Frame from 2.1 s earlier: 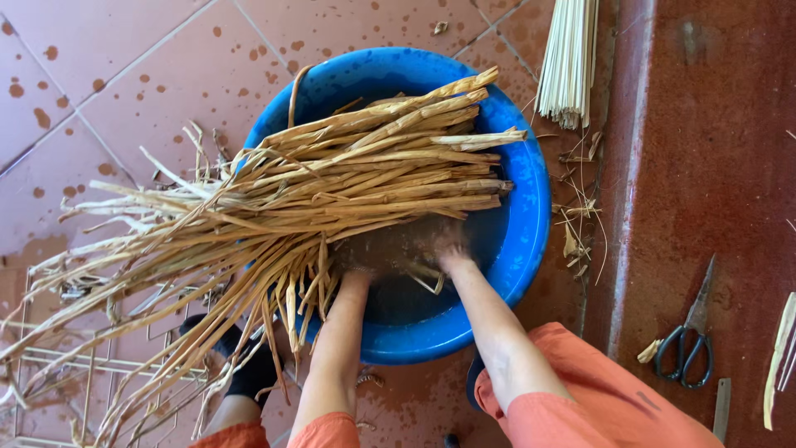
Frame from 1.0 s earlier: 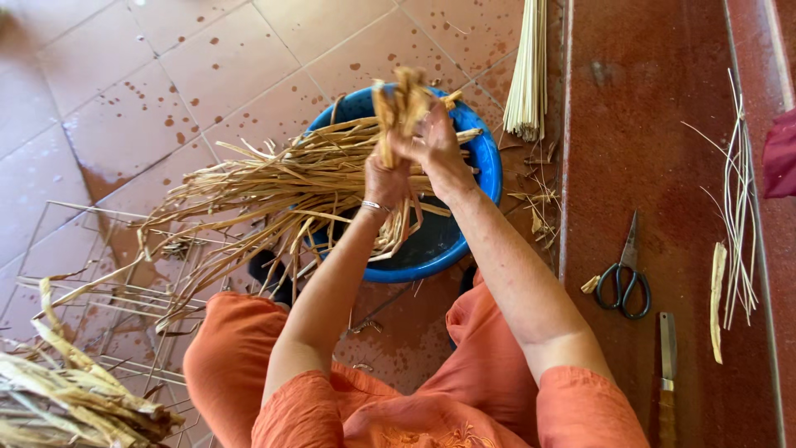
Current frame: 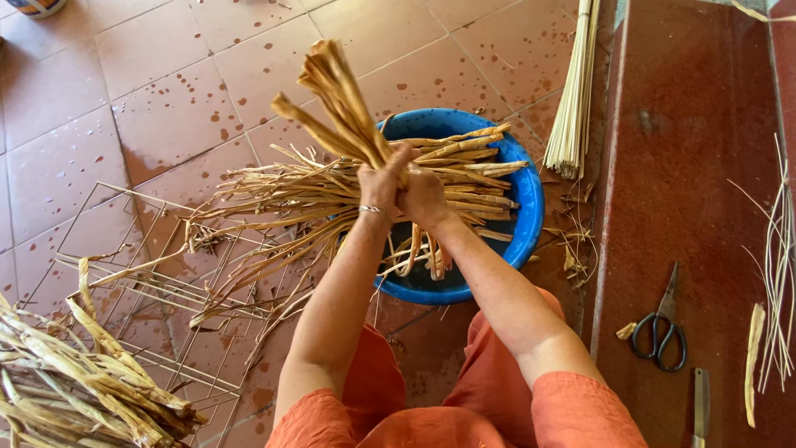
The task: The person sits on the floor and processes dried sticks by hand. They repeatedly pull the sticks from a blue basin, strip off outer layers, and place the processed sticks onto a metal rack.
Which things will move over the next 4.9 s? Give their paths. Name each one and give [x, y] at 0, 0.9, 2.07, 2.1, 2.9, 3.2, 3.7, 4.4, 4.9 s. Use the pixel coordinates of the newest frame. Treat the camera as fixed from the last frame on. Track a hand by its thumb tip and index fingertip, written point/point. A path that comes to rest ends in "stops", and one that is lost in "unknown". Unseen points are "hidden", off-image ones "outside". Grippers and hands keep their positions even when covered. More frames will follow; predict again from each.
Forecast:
bundle of long tan stalks: [396, 174] [316, 178] [339, 182] [338, 181] [325, 193] [358, 168] [347, 157] [361, 153] [361, 153]
handful of pale dried stalks: [87, 371] [87, 371] [87, 371] [87, 371] [87, 371] [87, 371] [87, 371] [100, 298] [124, 288]
left hand: [404, 143]/[402, 145] [238, 134]/[257, 143] [220, 144]/[236, 145] [215, 146]/[231, 146] [169, 175]/[192, 174] [226, 147]/[238, 152] [218, 159]/[234, 167] [132, 315]/[145, 287] [168, 293]/[180, 269]
right hand: [389, 184]/[397, 178] [383, 226]/[387, 212] [417, 204]/[424, 189] [418, 204]/[423, 188] [425, 202]/[432, 193] [452, 184]/[465, 174] [462, 162]/[464, 128] [469, 176]/[471, 168] [461, 183]/[463, 175]

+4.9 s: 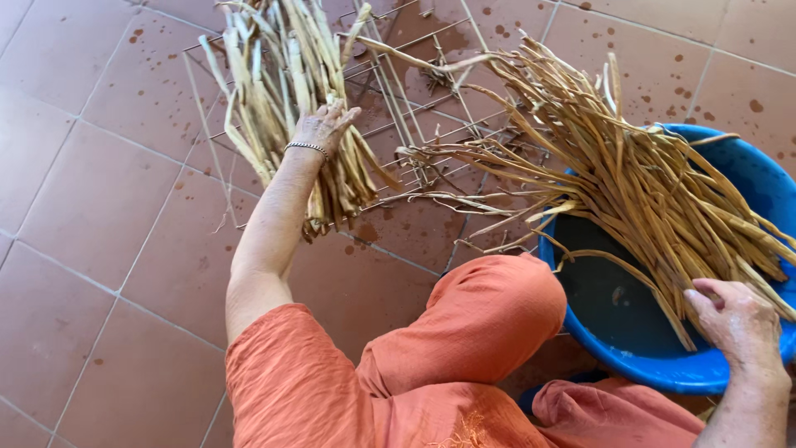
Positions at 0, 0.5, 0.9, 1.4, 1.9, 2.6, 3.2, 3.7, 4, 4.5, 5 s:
handful of pale dried stalks: [317, 100] [323, 118] [323, 118] [323, 118] hidden hidden hidden hidden hidden hidden hidden
single tan stalk: hidden hidden hidden [626, 246] [695, 283] [703, 266] [685, 243] [683, 247] [682, 255] [689, 257] [689, 253]
left hand: [333, 119]/[357, 106] [461, 163]/[476, 157] [552, 247]/[562, 221] [640, 234]/[630, 231] [611, 281]/[613, 282] [668, 256]/[676, 248] [672, 229]/[695, 224] [659, 249]/[680, 228] [668, 245]/[701, 239] [679, 240]/[689, 236] [677, 233]/[673, 226]
right hand: [690, 294]/[700, 287] [692, 288]/[701, 279] [739, 305]/[747, 298] [703, 287]/[661, 300] [795, 276]/[782, 262] outside [693, 284]/[691, 277] [716, 286]/[724, 270] [705, 293]/[705, 287] [721, 286]/[716, 287] [705, 287]/[704, 292]

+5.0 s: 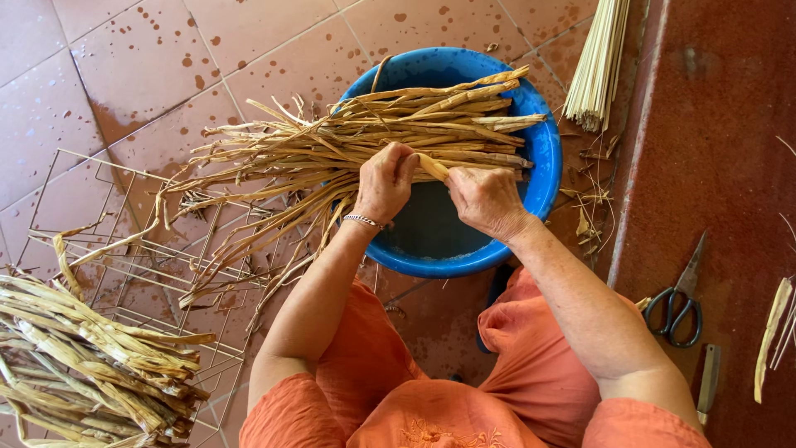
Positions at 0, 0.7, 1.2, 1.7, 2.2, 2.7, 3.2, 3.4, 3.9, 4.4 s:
single tan stalk: [429, 165] [442, 169] [453, 177] [451, 170] [464, 151] [488, 149] [530, 164] [541, 172] [556, 193] [610, 200]
left hand: [416, 159]/[411, 156] [428, 171]/[423, 164] [455, 187]/[454, 163] [450, 173]/[443, 179] [460, 162]/[467, 139] [501, 144]/[503, 167] [529, 170]/[530, 192] [535, 181]/[534, 205] [524, 229]/[519, 244] [463, 273]/[459, 278]
right hand: [452, 178]/[455, 181] [460, 173]/[464, 171] [464, 171]/[466, 176] [460, 175]/[466, 182] [489, 124]/[480, 115] [522, 96]/[503, 110] [589, 85]/[575, 94] [601, 90]/[589, 98] [665, 94]/[654, 93] [794, 116]/[777, 111]

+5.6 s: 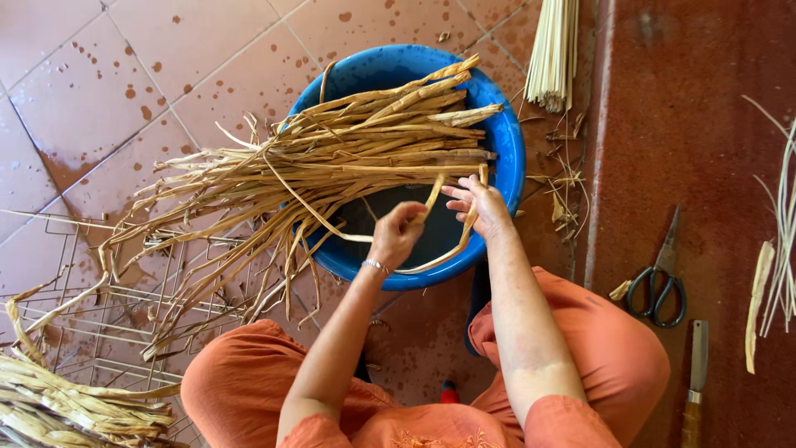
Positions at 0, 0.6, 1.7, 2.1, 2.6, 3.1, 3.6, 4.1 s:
single tan stalk: [448, 255] [479, 249] [476, 200] [512, 179] [576, 158] [584, 160] [498, 223] [505, 224]
single tan stalk: [361, 238] [424, 253] [481, 218] [505, 230] [530, 228] [534, 180] [474, 243] [472, 251]
single tan stalk: hidden hidden hidden hidden hidden hidden [375, 187] [391, 210]
left hand: [420, 226]/[421, 209] [439, 249]/[430, 229] [478, 229]/[477, 240] [481, 268]/[476, 274] [431, 308]/[424, 311] [385, 220]/[392, 203] [410, 190]/[412, 184] [415, 211]/[413, 201]
right hand: [472, 177]/[460, 182] [463, 168]/[462, 165] [547, 95]/[534, 110] [623, 87]/[601, 96] [719, 98]/[697, 101] [687, 82]/[655, 81] [530, 120]/[528, 125] [514, 135]/[509, 136]

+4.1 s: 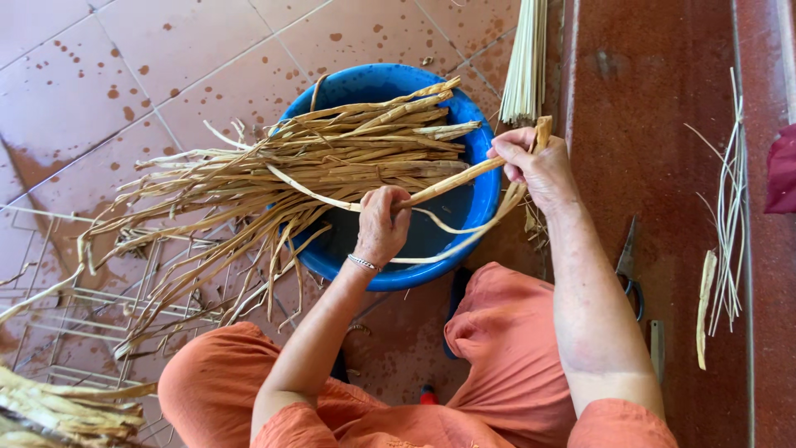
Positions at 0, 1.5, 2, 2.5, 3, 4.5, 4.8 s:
single tan stalk: [491, 221] [430, 237] [425, 222] [435, 231] [444, 240] [467, 182] [478, 189]
single tan stalk: [460, 246] hidden hidden hidden [421, 261] [471, 186] [472, 199]
single tan stalk: [386, 205] [381, 183] [406, 207] [418, 206] [389, 201] [463, 204] [494, 218]
left hand: [408, 207]/[407, 197] [375, 188]/[371, 179] [405, 211]/[408, 191] [422, 211]/[420, 191] [400, 177]/[399, 171] [479, 192]/[481, 208] [485, 229]/[486, 237]
right hand: [500, 139]/[495, 140] [426, 200]/[421, 188] [435, 194]/[429, 187] [428, 201]/[430, 196] [433, 174]/[435, 145] [535, 96]/[520, 109] [581, 100]/[564, 112]

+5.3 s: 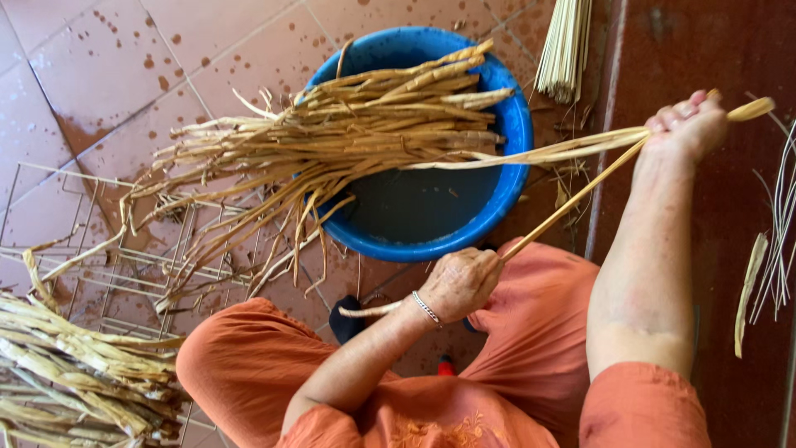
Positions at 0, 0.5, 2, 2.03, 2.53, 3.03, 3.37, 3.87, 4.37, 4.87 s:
single tan stalk: [560, 149] hidden [479, 197] [479, 199] [499, 179] [516, 161] [554, 155] [564, 141] [474, 180] [490, 189]
single tan stalk: [553, 158] hidden [487, 206] [487, 207] [502, 186] [514, 169] [550, 163] [565, 146] [484, 196] [510, 218]
single tan stalk: [541, 229] [536, 192] [492, 180] [492, 181] [509, 172] [523, 165] [560, 160] [570, 143] [495, 178] [513, 199]
single tan stalk: hidden hidden [374, 220] [374, 221] [408, 218] [510, 218] [526, 230] [530, 166] [490, 181] [504, 196]
single tan stalk: hidden hidden hidden hidden hidden hidden hidden hidden [386, 196] [377, 166]
left hand: [493, 273]/[486, 275] [407, 224]/[413, 219] [456, 149]/[466, 151] [460, 143]/[469, 147] [494, 155]/[488, 164] [489, 242]/[479, 244] [449, 294]/[441, 293] [394, 226]/[408, 206] [371, 221]/[367, 202] [370, 172]/[366, 172]

